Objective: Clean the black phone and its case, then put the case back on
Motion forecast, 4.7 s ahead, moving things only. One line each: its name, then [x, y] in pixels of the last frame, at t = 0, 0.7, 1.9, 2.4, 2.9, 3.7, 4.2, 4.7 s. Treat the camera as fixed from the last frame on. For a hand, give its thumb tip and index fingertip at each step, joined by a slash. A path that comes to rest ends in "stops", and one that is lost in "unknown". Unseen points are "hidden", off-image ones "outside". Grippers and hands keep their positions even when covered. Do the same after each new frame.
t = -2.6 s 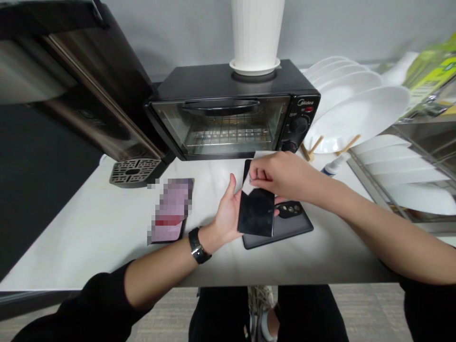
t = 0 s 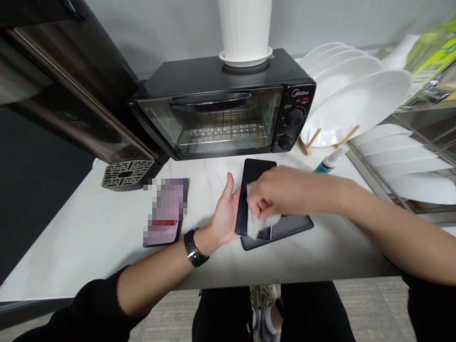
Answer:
light grey cleaning cloth: [259, 217] [259, 238] [266, 195] [261, 212] [261, 219] [259, 188] [251, 219] [253, 224]
left hand: [233, 177]/[265, 176] [232, 177]/[266, 180] [263, 199]/[261, 191] [250, 179]/[269, 186] unknown
right hand: [263, 210]/[265, 213] [248, 221]/[258, 224] [254, 193]/[259, 194] [256, 208]/[264, 208] [247, 208]/[255, 212] [245, 189]/[252, 191] [241, 209]/[250, 210] [242, 212]/[250, 213]

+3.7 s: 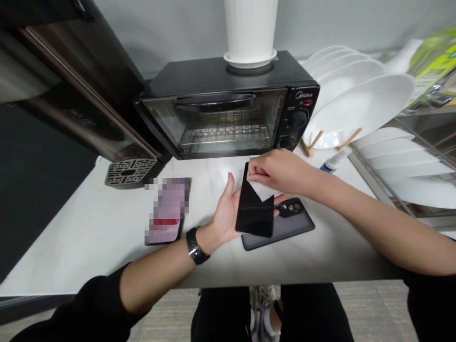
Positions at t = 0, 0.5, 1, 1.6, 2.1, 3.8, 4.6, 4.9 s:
black smartphone: [256, 200] [256, 195] [257, 194] [256, 203] [258, 191] hidden [253, 188] [253, 190]
light grey cleaning cloth: [261, 188] [252, 219] [254, 224] [257, 201] hidden [244, 217] [249, 198] [251, 200]
left hand: [234, 172]/[266, 178] [234, 171]/[268, 182] [233, 172]/[267, 180] [233, 176]/[267, 178] [233, 174]/[274, 184] unknown
right hand: [246, 189]/[253, 191] [243, 209]/[252, 210] [244, 212]/[252, 212] [244, 195]/[250, 197] unknown

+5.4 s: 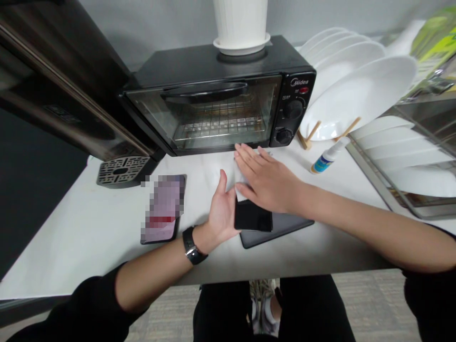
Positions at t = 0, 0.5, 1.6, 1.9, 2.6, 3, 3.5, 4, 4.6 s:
black smartphone: [253, 199] [252, 198] [255, 187] [251, 192] [254, 187] [256, 188] [254, 200] [257, 189] [252, 204]
light grey cleaning cloth: [252, 168] [243, 178] [244, 206] [243, 202] [245, 202] [250, 211] [250, 164] [243, 201] [253, 197]
left hand: [225, 171]/[252, 168] [223, 171]/[254, 168] [224, 170]/[259, 170] [224, 171]/[264, 173] [227, 174]/[254, 180] [226, 172]/[264, 177] [227, 173]/[262, 181] [226, 172]/[252, 188] [227, 172]/[260, 174]
right hand: [235, 198]/[231, 168] [235, 201]/[234, 167] [234, 226]/[227, 178] [227, 232]/[229, 174] [237, 206]/[235, 199] [245, 223]/[250, 226] [237, 193]/[242, 189] [249, 223]/[258, 221] [253, 219]/[262, 213]

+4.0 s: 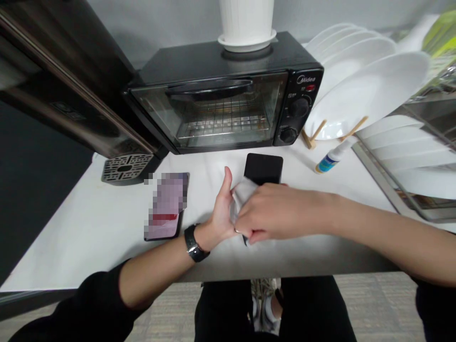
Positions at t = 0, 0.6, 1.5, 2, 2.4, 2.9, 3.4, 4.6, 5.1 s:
black smartphone: [261, 187] [255, 202] [255, 189] [254, 200] [254, 200] [257, 188] [257, 200] [239, 184] [188, 283]
light grey cleaning cloth: [247, 199] [257, 195] [244, 201] [251, 182] [248, 186] [244, 208] [254, 168] [240, 166] [239, 175]
left hand: [229, 170]/[255, 186] [231, 169]/[264, 173] [226, 168]/[256, 163] [229, 168]/[260, 164] [228, 169]/[259, 164] [228, 167]/[258, 163] [232, 169]/[260, 166] [218, 146]/[237, 147] [193, 254]/[209, 248]
right hand: [253, 221]/[261, 220] [257, 217]/[265, 212] [236, 206]/[234, 168] [239, 201]/[242, 166] [240, 200]/[242, 164] [238, 210]/[234, 173] [242, 190]/[244, 157] [229, 189]/[216, 162] [248, 175]/[244, 173]

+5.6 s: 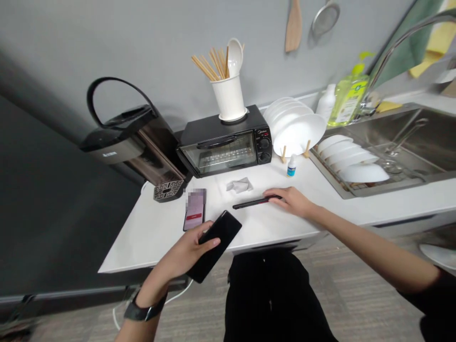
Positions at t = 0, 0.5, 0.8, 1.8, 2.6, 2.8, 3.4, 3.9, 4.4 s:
black smartphone: [215, 245] [246, 214] [257, 208] [267, 203] [255, 205] [252, 205] [254, 202] stops
dark phone case: [256, 201] [262, 213] [279, 198] hidden hidden hidden hidden hidden hidden
light grey cleaning cloth: [239, 185] [239, 185] [239, 185] [239, 185] [240, 191] [269, 203] [252, 207] [254, 205] [256, 203]
left hand: [222, 238]/[222, 232] [250, 214]/[255, 198] [256, 229]/[254, 196] [269, 230]/[269, 195] [247, 225]/[236, 195] [248, 226]/[235, 196] [245, 226]/[235, 196] [247, 224]/[234, 195] [249, 222]/[235, 195]
right hand: [269, 201]/[262, 197] [271, 207]/[263, 190] [278, 215]/[267, 188] [279, 224]/[265, 197] [242, 189]/[237, 190] [259, 202]/[253, 194] [247, 239]/[251, 202] [242, 232]/[252, 197] [243, 228]/[251, 196]

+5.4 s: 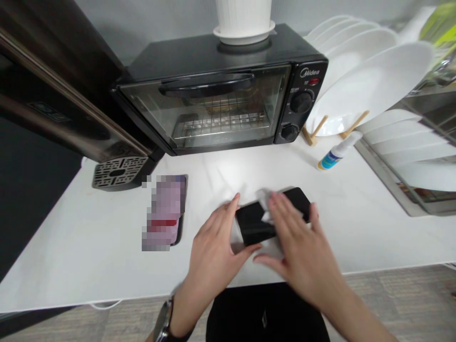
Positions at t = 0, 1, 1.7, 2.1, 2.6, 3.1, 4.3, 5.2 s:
black smartphone: [273, 217] [275, 223] [269, 181] [262, 179] stops
light grey cleaning cloth: [270, 210] [315, 205] [313, 205] [313, 265] [287, 281] [288, 236] [261, 254] [272, 253]
left hand: [255, 240]/[238, 194] [256, 253]/[244, 214] [265, 214]/[268, 196] [307, 270]/[308, 240] [292, 265]/[282, 266] [277, 232]/[275, 219] [238, 259]/[237, 235] [260, 314]/[276, 263]
right hand: [250, 262]/[265, 204] [295, 227]/[302, 194] [309, 217]/[307, 204] [326, 265]/[321, 255] [298, 267]/[295, 261] [296, 232]/[300, 225] [283, 239]/[287, 236] [280, 218]/[269, 196]

